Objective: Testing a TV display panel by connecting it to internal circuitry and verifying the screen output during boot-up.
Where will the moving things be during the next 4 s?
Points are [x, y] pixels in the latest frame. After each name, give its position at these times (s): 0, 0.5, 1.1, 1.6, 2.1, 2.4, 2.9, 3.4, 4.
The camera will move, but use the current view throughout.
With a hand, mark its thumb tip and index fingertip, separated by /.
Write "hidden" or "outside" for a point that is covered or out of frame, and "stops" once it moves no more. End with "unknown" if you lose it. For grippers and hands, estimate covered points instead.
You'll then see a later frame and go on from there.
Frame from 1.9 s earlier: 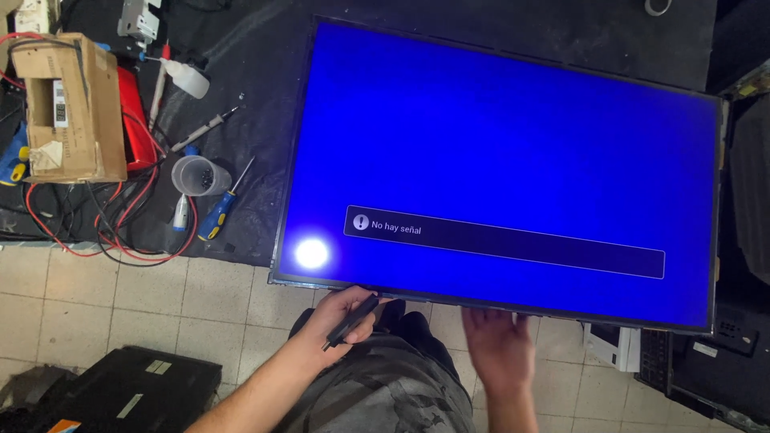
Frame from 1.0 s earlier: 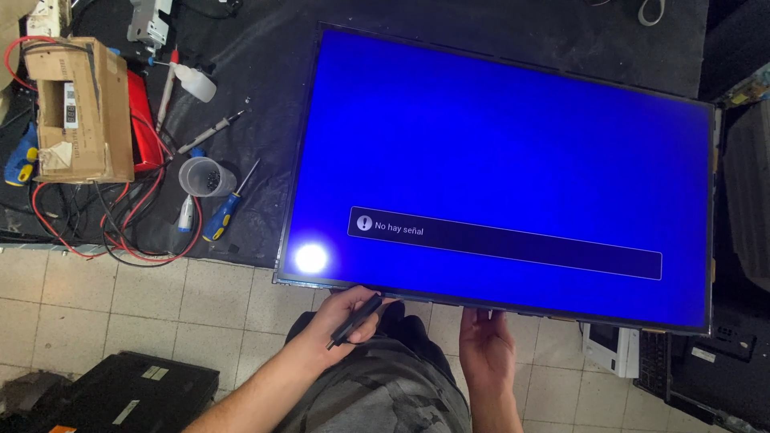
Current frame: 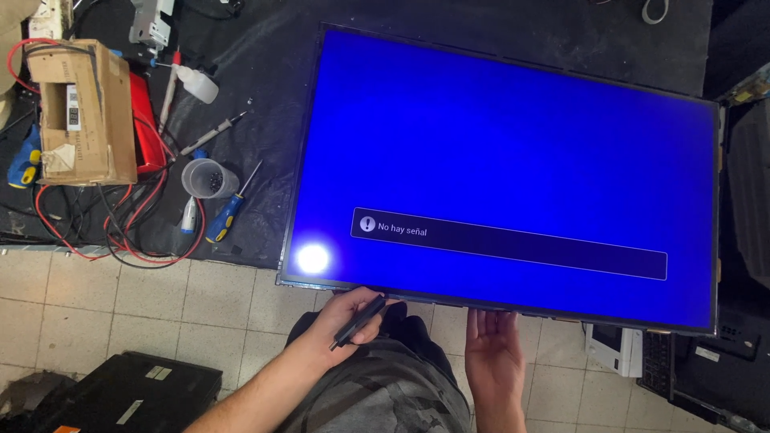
flat TV display panel: [508, 184] [508, 184] [507, 182] [507, 182] [497, 178] [483, 179] [492, 178] [502, 177] [504, 176]
slim black device with cable: [360, 320] [359, 320] [346, 315] [331, 311] [310, 306] [289, 305] [291, 303] [291, 300] [299, 303]
left hand: [380, 295]/[390, 311] [379, 295]/[398, 308] [356, 280]/[362, 298] [334, 268]/[348, 294] [317, 271]/[322, 291] [300, 270]/[318, 291] [302, 270]/[307, 285] [301, 267]/[308, 283] [305, 268]/[315, 283]
right hand: [517, 316]/[507, 303] [513, 311]/[507, 302] [515, 310]/[508, 302] [514, 310]/[512, 306] [554, 318]/[547, 309] [596, 321]/[587, 313] [659, 327]/[647, 320] [676, 321]/[664, 339] [678, 325]/[674, 316]

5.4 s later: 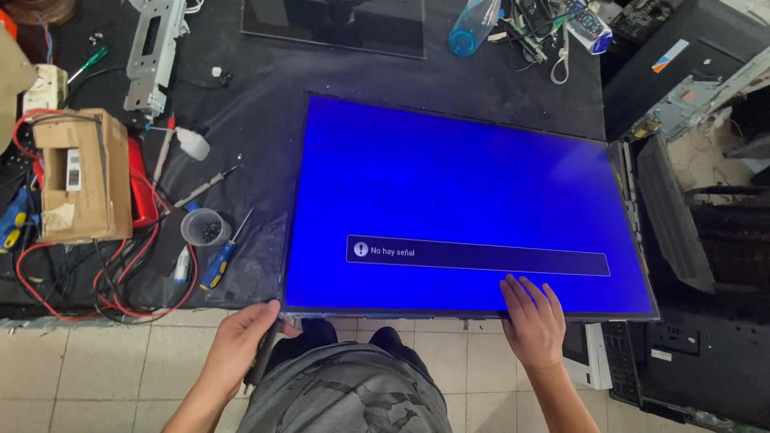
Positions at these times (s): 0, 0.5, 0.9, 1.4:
flat TV display panel: [467, 210] [470, 198] [502, 139] [541, 40]
slim black device with cable: [263, 351] [249, 329] [241, 193] [386, 144]
left hand: [276, 302]/[294, 329] [268, 268]/[290, 303] [224, 106]/[285, 158] [391, 106]/[385, 93]
right hand: [520, 311]/[503, 284] [535, 282]/[536, 262] [614, 204]/[613, 156] [644, 53]/outside

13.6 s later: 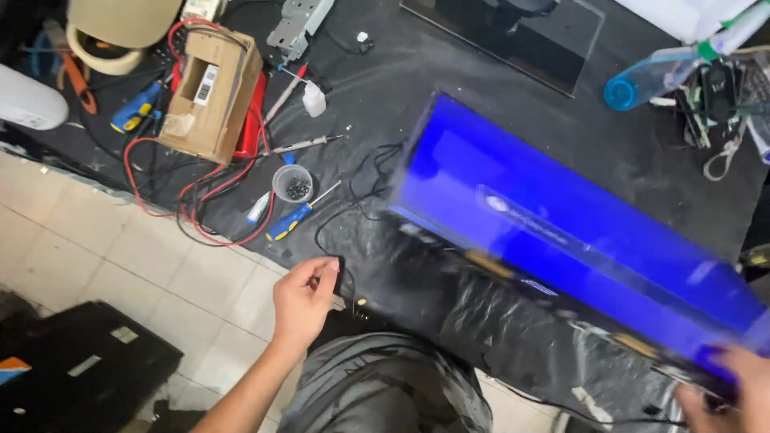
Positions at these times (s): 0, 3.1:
flat TV display panel: [571, 247] [536, 254]
thin black cable with small end piece: [565, 409] outside
right hand: [685, 388]/[709, 352] outside

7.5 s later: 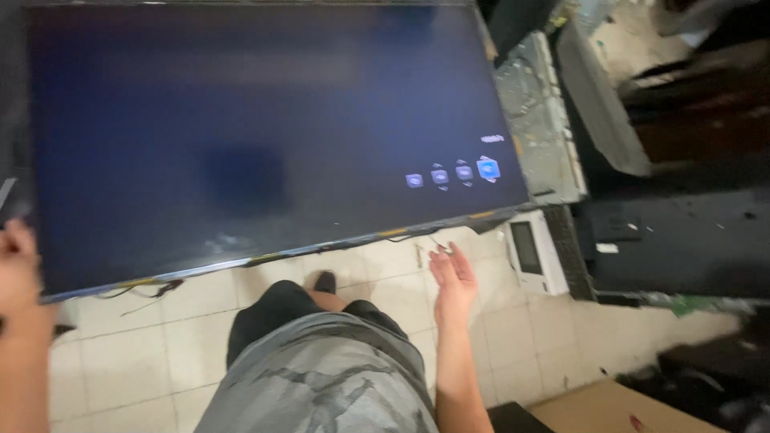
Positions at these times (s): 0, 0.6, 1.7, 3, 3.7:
blue and yellow screwdriver: [4, 204] outside outside outside outside
thin black cable with small end piece: [442, 248] [433, 252] [341, 252] [341, 252] hidden
left hand: [15, 216]/[32, 238] [21, 222]/[29, 258] [5, 222]/[16, 251] [13, 220]/[25, 255] [10, 220]/[18, 250]
right hand: [441, 254]/[449, 244] [440, 255]/[446, 247] [357, 358]/[377, 333] unknown

